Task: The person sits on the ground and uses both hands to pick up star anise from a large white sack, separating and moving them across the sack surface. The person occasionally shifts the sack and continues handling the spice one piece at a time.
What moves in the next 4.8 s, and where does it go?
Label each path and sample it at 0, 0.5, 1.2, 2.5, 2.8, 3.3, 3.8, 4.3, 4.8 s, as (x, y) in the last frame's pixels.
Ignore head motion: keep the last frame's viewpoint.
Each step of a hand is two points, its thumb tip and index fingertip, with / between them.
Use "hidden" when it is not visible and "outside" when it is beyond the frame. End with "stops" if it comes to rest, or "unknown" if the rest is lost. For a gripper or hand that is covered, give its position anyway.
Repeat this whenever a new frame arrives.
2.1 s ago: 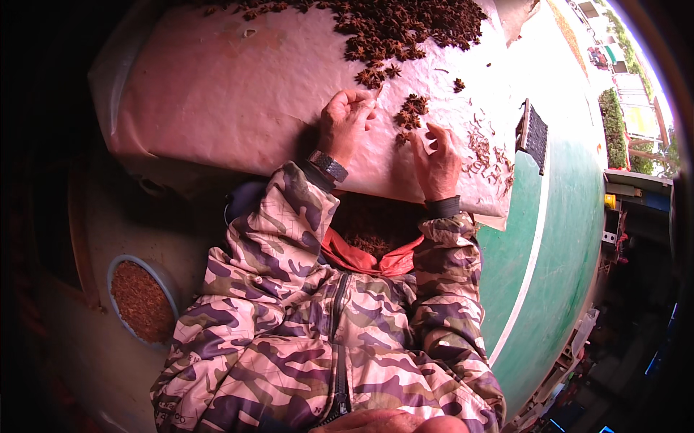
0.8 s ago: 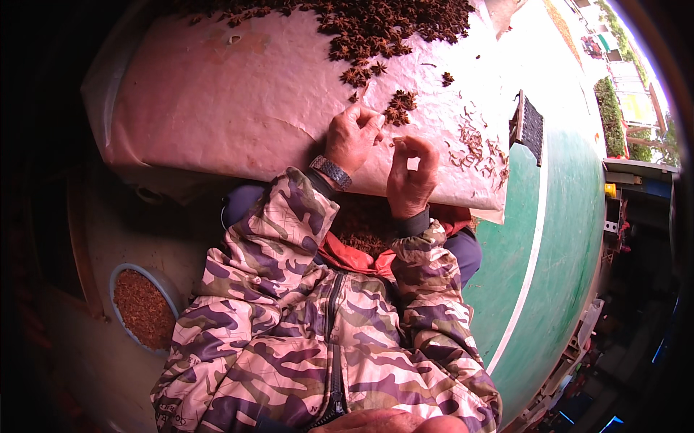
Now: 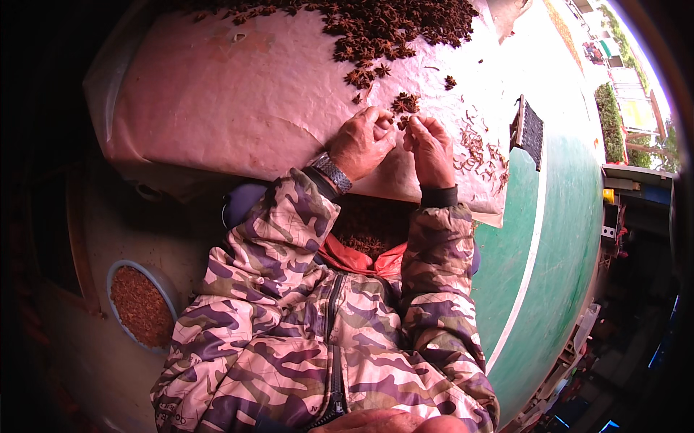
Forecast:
star anise pod: (404, 122) (408, 130) (384, 117) hidden hidden hidden hidden hidden hidden
left hand: (392, 131)/(390, 118) (405, 139)/(405, 130) (399, 167)/(391, 151) (385, 129)/(384, 124) (387, 148)/(385, 141) (386, 147)/(383, 134) (379, 134)/(374, 128) (372, 125)/(374, 114) (375, 126)/(375, 119)
right hand: (413, 119)/(409, 119) (416, 132)/(411, 132) (457, 145)/(463, 143) (391, 140)/(396, 129) (407, 139)/(407, 127) (410, 111)/(412, 108) (413, 113)/(414, 112) (417, 111)/(419, 98) (402, 141)/(404, 132)

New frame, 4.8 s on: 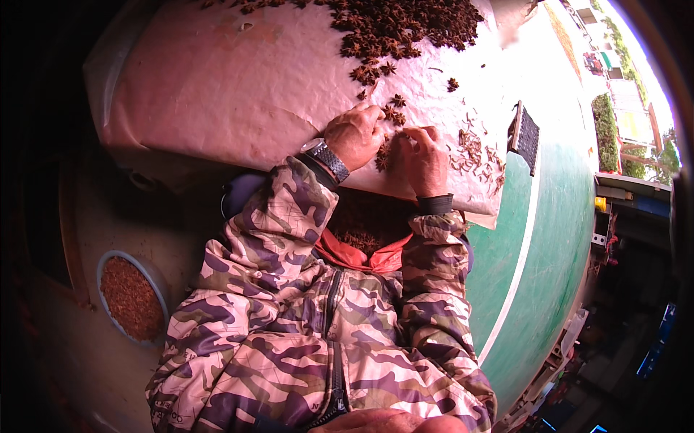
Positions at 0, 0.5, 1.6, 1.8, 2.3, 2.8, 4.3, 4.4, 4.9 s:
handful of star anise: hidden hidden hidden hidden hidden (376, 61) (411, 121) stops
left hand: (378, 123)/(378, 115) (380, 122)/(378, 115) (374, 115)/(376, 106) (368, 113)/(370, 104) (370, 111)/(371, 99) (368, 100)/(360, 83) (394, 115)/(388, 107) (405, 120)/(402, 113) (399, 136)/(401, 126)
right hand: (403, 139)/(406, 130) (406, 131)/(409, 131) (388, 114)/(398, 97) (379, 139)/(384, 122) (392, 120)/(403, 103) (368, 68)/(373, 52) (422, 106)/(420, 107) (418, 115)/(417, 114) (438, 129)/(444, 127)

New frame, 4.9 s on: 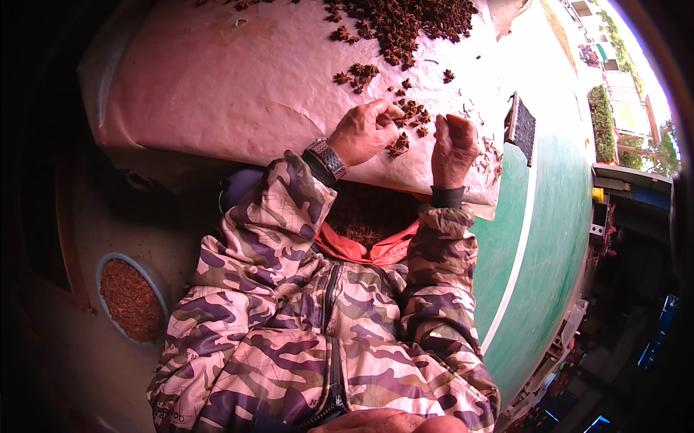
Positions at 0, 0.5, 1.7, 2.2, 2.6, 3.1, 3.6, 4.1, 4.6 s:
left hand: (396, 128)/(398, 119) (389, 130)/(391, 124) (366, 92)/(373, 106) (369, 105)/(372, 110) (394, 138)/(395, 133) (393, 138)/(390, 138) (384, 142)/(375, 136) (376, 129)/(368, 125) (377, 129)/(372, 121)
right hand: (436, 121)/(441, 119) (405, 157)/(406, 150) (438, 147)/(441, 145) (407, 143)/(410, 136) (409, 144)/(403, 136) (401, 146)/(404, 138) (403, 124)/(412, 119) (412, 148)/(412, 137) (404, 113)/(406, 113)

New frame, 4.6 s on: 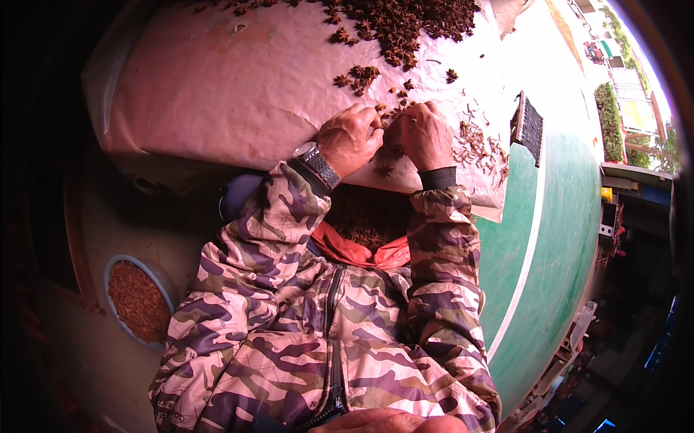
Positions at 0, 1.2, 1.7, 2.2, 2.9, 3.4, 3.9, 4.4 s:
handful of star anise: (408, 118) (408, 118) (408, 118) (408, 118) (408, 118) (387, 144) (371, 161) (371, 161)
left hand: (379, 132)/(374, 124) (384, 133)/(394, 124) (391, 138)/(390, 137) (373, 119)/(377, 111) (349, 108)/(356, 98) (373, 134)/(383, 114) (362, 117)/(367, 108) (355, 100)/(359, 89)
right hand: (406, 115)/(409, 114) (413, 138)/(420, 136) (409, 139)/(412, 135) (441, 116)/(445, 108) (424, 109)/(425, 95) (398, 126)/(398, 116) (378, 115)/(384, 98) (379, 82)/(391, 73)

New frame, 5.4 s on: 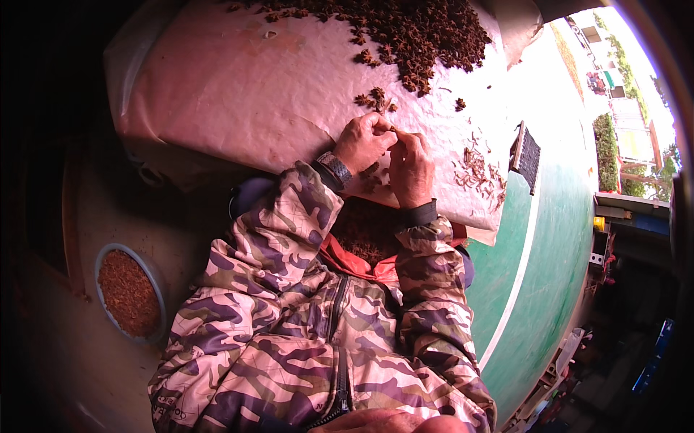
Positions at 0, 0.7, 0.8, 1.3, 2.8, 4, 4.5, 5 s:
handful of star anise: hidden hidden hidden hidden hidden (420, 62) (436, 103) (433, 106)
left hand: (391, 133)/(389, 129) (398, 156)/(392, 148) (401, 156)/(393, 147) (386, 130)/(385, 114) (379, 133)/(376, 123) (413, 182)/(416, 168) (386, 123)/(386, 115) (389, 122)/(387, 113)
right hand: (395, 142)/(399, 134) (398, 97)/(399, 96) (387, 91)/(389, 90) (397, 113)/(401, 112) (437, 153)/(444, 142) (399, 65)/(415, 46) (415, 146)/(427, 124) (418, 133)/(424, 122)

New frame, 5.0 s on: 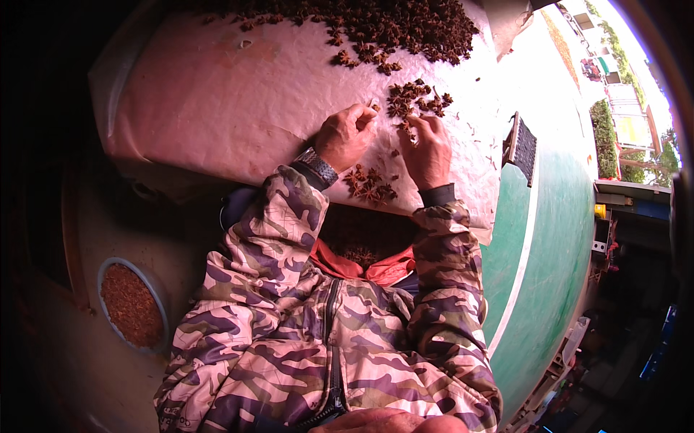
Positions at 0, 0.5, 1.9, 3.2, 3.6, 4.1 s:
star anise pod: hidden hidden hidden (400, 154) (405, 168) hidden
left hand: (373, 122)/(371, 113) (383, 130)/(382, 121) (397, 141)/(400, 136) (396, 151)/(399, 151) (398, 180)/(379, 175) (394, 144)/(388, 138)
right hand: (405, 131)/(409, 119) (422, 138)/(425, 130) (404, 143)/(410, 142) (400, 158)/(408, 158) (471, 158)/(471, 154) (406, 142)/(408, 128)

